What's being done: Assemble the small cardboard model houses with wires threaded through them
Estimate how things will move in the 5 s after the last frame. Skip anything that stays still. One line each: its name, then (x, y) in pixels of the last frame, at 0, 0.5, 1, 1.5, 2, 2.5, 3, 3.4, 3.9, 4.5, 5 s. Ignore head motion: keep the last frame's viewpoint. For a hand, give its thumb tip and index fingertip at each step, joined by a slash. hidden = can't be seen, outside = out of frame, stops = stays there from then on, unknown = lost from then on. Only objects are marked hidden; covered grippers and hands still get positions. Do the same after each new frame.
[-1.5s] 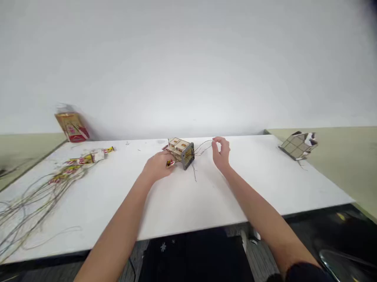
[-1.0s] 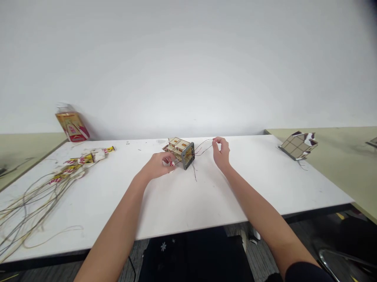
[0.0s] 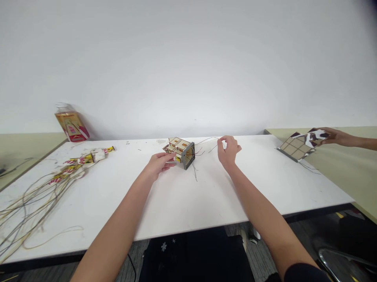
small red and yellow ornament on a wire: (178, 158) (179, 158) (180, 157) (181, 156) (187, 158) (189, 163) (189, 164) (191, 163) (191, 167) stops
left hand: (179, 153)/(174, 158) (180, 153)/(176, 157) (180, 152)/(177, 157) (181, 152)/(178, 156) (186, 160)/(170, 152) (190, 168)/(179, 141) (189, 167)/(180, 144) (189, 165)/(186, 152) (188, 166)/(189, 156) (187, 165)/(189, 165) (187, 163)/(189, 163)
right hand: (220, 141)/(219, 142) (197, 158)/(200, 154) (181, 183)/(178, 184) (182, 160)/(189, 159) (191, 159)/(195, 161) (194, 164)/(197, 163) (192, 166)/(192, 159) (198, 163)/(198, 158) (203, 150)/(202, 148) (204, 159)/(196, 154) (204, 159)/(202, 162)

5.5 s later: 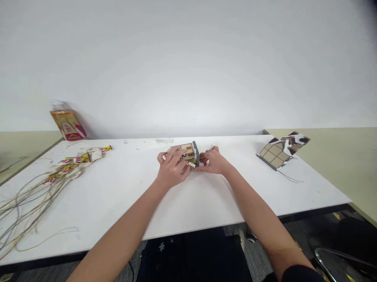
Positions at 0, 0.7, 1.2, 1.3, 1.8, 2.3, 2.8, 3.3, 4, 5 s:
left hand: (186, 163)/(186, 166) (185, 162)/(183, 165) (186, 161)/(183, 165) (186, 161)/(183, 165) (187, 160)/(184, 164) (188, 160)/(185, 162) (189, 164)/(183, 146) stops
right hand: (194, 170)/(202, 165) (193, 166)/(202, 166) (193, 164)/(202, 165) (194, 163)/(202, 166) (194, 162)/(202, 164) (192, 163)/(202, 164) (192, 163)/(201, 164) (192, 162)/(202, 165) (189, 163)/(200, 167) (188, 166)/(194, 164)

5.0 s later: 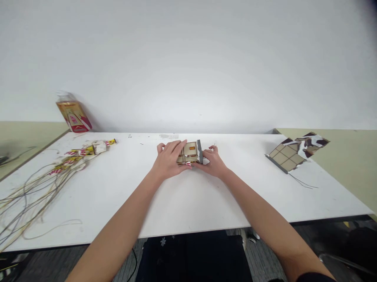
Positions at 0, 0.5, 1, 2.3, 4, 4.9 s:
small red and yellow ornament on a wire: (100, 147) (100, 147) (100, 147) (100, 147) (100, 147) (12, 139)
left hand: (191, 167)/(187, 141) (189, 163)/(183, 145) (189, 163)/(185, 143) (192, 164)/(187, 149) outside (6, 133)/outside
right hand: (192, 164)/(199, 162) (192, 162)/(197, 161) (193, 162)/(195, 160) (195, 159)/(192, 160) (207, 152)/(206, 146) (206, 152)/(206, 146)

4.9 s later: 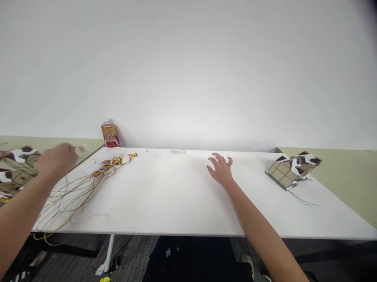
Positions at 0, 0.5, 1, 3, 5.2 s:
cardboard model house: (285, 172) (285, 172) (285, 172) (285, 172) (273, 156)
small red and yellow ornament on a wire: (80, 150) (134, 126) (200, 170) hidden (241, 176)
left hand: (79, 146)/(72, 151) (123, 121)/(122, 116) (196, 166)/(196, 164) (187, 153)/(187, 157) (201, 162)/(198, 161)
right hand: (209, 165)/(209, 160) (209, 164)/(208, 161) (201, 170)/(198, 162) (218, 165)/(220, 170) (277, 151)/(280, 160)

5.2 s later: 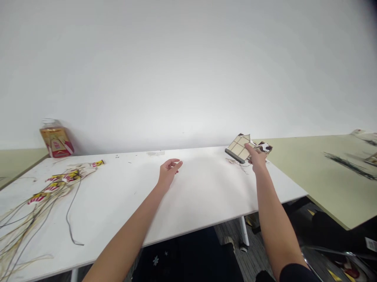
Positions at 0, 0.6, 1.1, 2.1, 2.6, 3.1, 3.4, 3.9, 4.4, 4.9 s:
cardboard model house: (243, 149) (178, 157) (170, 159) (179, 162) (176, 161) (174, 161) (177, 161) (172, 159) (172, 158) (174, 161)
small red and yellow ornament on a wire: (245, 170) (245, 170) (245, 170) (245, 170) (229, 171) (224, 170) (219, 169) stops
left hand: (183, 161)/(180, 162) (188, 173)/(172, 155) (176, 161)/(163, 153) (179, 163)/(178, 159) (177, 162)/(175, 157) (176, 160)/(174, 157) (177, 161)/(177, 157) (171, 157)/(173, 154) (171, 157)/(173, 156) (173, 157)/(176, 156)
right hand: (246, 144)/(248, 151) (175, 162)/(186, 160) (186, 166)/(185, 151) (195, 159)/(191, 149) (195, 161)/(193, 157) (194, 154)/(194, 157) (194, 154)/(194, 159) (188, 159)/(185, 159) (188, 164)/(181, 166) (185, 175)/(183, 173)

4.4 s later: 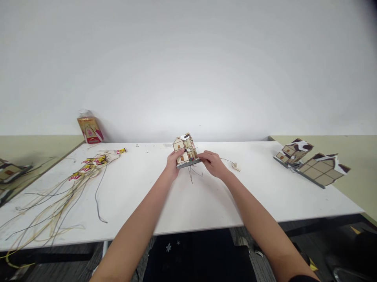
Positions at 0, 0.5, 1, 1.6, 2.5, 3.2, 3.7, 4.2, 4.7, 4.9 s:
cardboard model house: (186, 150) (189, 153) (189, 153) (188, 152) (186, 151) (182, 150) stops
small red and yellow ornament on a wire: (235, 166) (236, 166) (235, 166) (235, 165) (232, 165) hidden hidden hidden (194, 144) (196, 146)
left hand: (185, 149)/(188, 148) (187, 149)/(191, 149) (188, 150)/(191, 149) (187, 149)/(193, 148) (184, 147)/(187, 147) (180, 146)/(183, 146) (177, 145)/(178, 147) (175, 145)/(176, 147) (171, 144)/(179, 141) (172, 144)/(182, 140)
right hand: (203, 157)/(195, 159) (199, 169)/(198, 166) (193, 168)/(196, 165) (196, 161)/(197, 161) (201, 155)/(205, 156) (202, 154)/(204, 157) (208, 150)/(206, 152) (227, 140)/(226, 148) (206, 148)/(208, 154) (204, 152)/(203, 146)

